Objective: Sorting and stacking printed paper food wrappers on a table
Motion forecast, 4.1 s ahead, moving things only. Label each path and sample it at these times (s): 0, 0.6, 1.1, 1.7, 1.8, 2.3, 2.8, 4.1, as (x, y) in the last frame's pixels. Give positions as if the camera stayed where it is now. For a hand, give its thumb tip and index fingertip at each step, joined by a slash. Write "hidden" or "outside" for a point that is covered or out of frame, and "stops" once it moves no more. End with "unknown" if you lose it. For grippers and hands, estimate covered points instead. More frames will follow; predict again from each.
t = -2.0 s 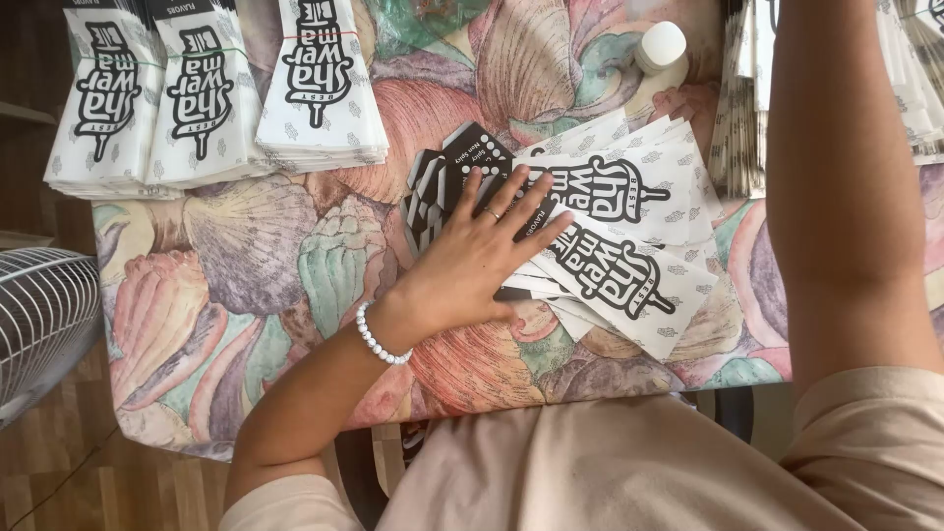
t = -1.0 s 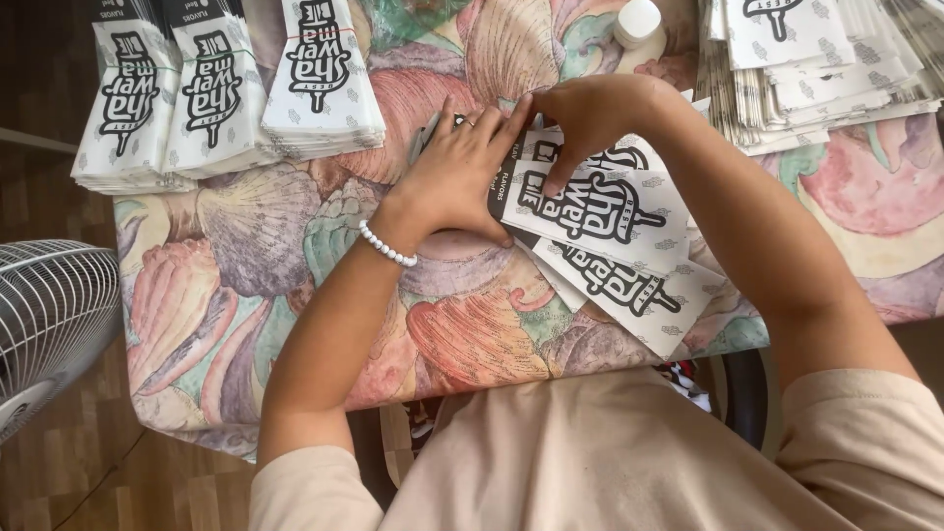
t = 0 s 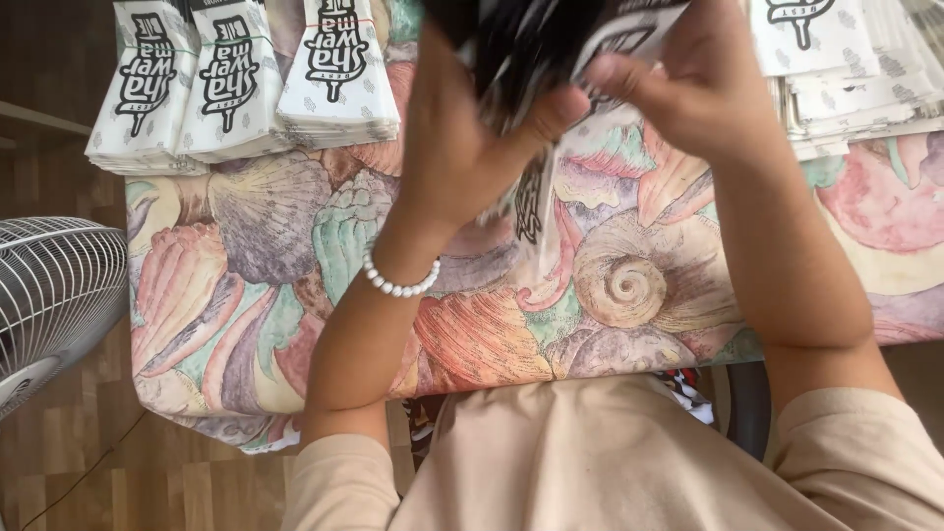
stack of printed paper wrappers: (546, 96) (508, 85) (478, 89) (490, 103) (483, 102) (494, 103) (529, 104) (474, 130)
left hand: (580, 116)/outside (571, 126)/outside (476, 29)/(462, 19) (548, 160)/(491, 20) (542, 174)/outside (544, 163)/outside (574, 189)/outside (490, 136)/outside
right hand: (580, 80)/outside (515, 91)/outside outside (489, 204)/(515, 69) (489, 228)/(507, 64) (515, 101)/outside (531, 201)/(531, 124) (500, 135)/outside

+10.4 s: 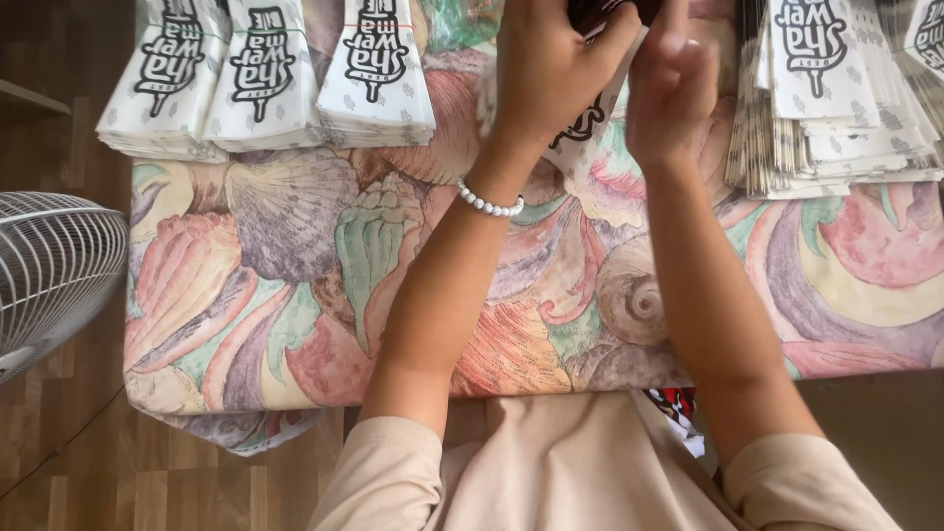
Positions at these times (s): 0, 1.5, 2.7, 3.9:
stack of printed paper wrappers: (583, 89) (641, 206) (646, 207) (652, 207)
left hand: (621, 6)/(581, 28) (558, 240)/(582, 151) (523, 203)/(592, 134) (537, 236)/(599, 141)

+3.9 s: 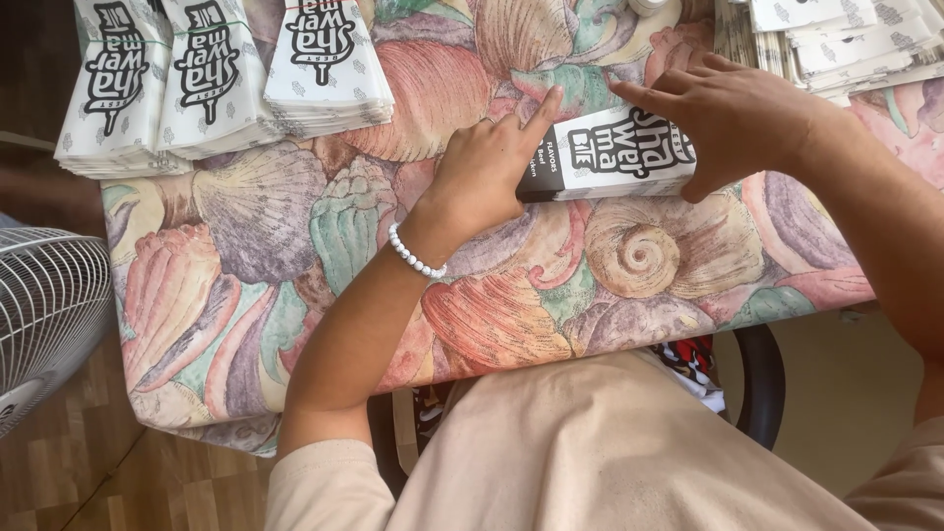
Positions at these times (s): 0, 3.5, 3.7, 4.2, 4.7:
stack of printed paper wrappers: (627, 152) (521, 31) (526, 17) (536, 2) outside
left hand: (512, 202)/(559, 88) outside outside outside outside
right hand: (684, 214)/(610, 84) outside outside outside outside

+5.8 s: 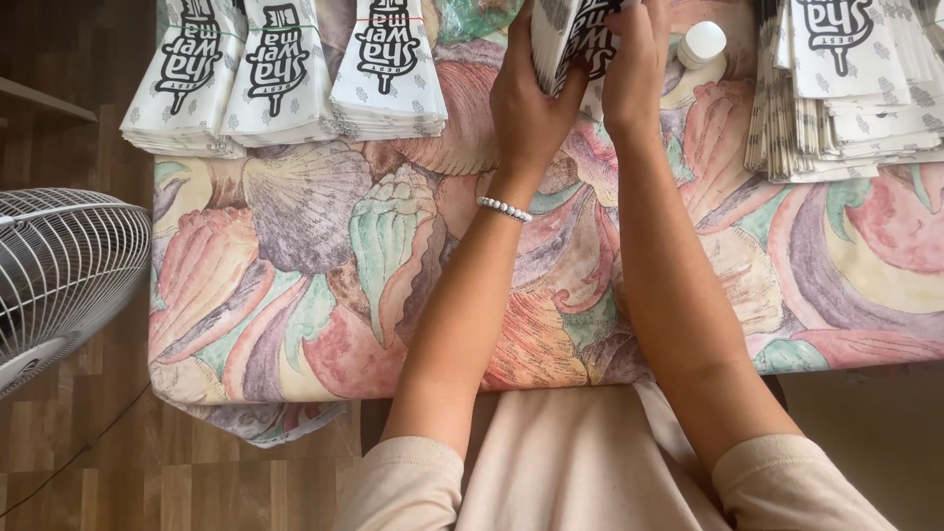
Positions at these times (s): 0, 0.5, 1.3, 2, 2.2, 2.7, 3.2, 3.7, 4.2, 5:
stack of printed paper wrappers: (578, 37) (599, 141) (627, 173) (622, 170) (622, 170) (620, 171) (624, 170) (615, 172) (620, 173) (625, 175)
left hand: (578, 59)/(538, 1) (606, 245)/(568, 215) (528, 196)/(539, 143) (516, 194)/(527, 144) (514, 198)/(529, 146) (520, 204)/(528, 144) (524, 197)/(527, 148) (526, 200)/(526, 149) (602, 215)/(601, 154) (559, 205)/(552, 182)
right hand: (634, 7)/outside (604, 91)/(585, 99) (639, 223)/(599, 109) (649, 228)/(609, 101) (646, 231)/(604, 100) (644, 227)/(613, 103) (621, 218)/(610, 97) (597, 209)/(589, 138) (591, 216)/(609, 170) (594, 215)/(592, 143)

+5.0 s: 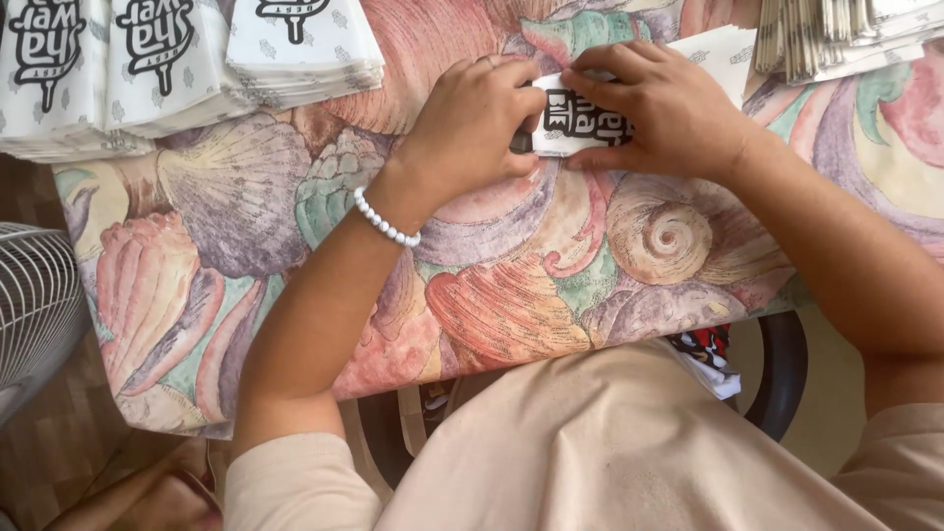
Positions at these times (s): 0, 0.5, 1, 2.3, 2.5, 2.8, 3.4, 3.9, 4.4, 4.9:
left hand: (534, 157)/(521, 132) (522, 152)/(515, 118) (477, 136)/(483, 119) (474, 102)/(486, 122) (468, 93)/(508, 94) (506, 141)/(526, 65) (556, 132)/(552, 65) (555, 134)/(551, 63) (560, 140)/(538, 62) (560, 154)/(536, 106)
right hand: (576, 166)/(563, 75) (579, 166)/(549, 56) (584, 167)/(547, 47) (596, 135)/(586, 47) (588, 153)/(580, 66) (585, 158)/(573, 70) (581, 158)/(573, 64) (650, 157)/(641, 41) (678, 170)/(680, 40) (647, 174)/(619, 32)

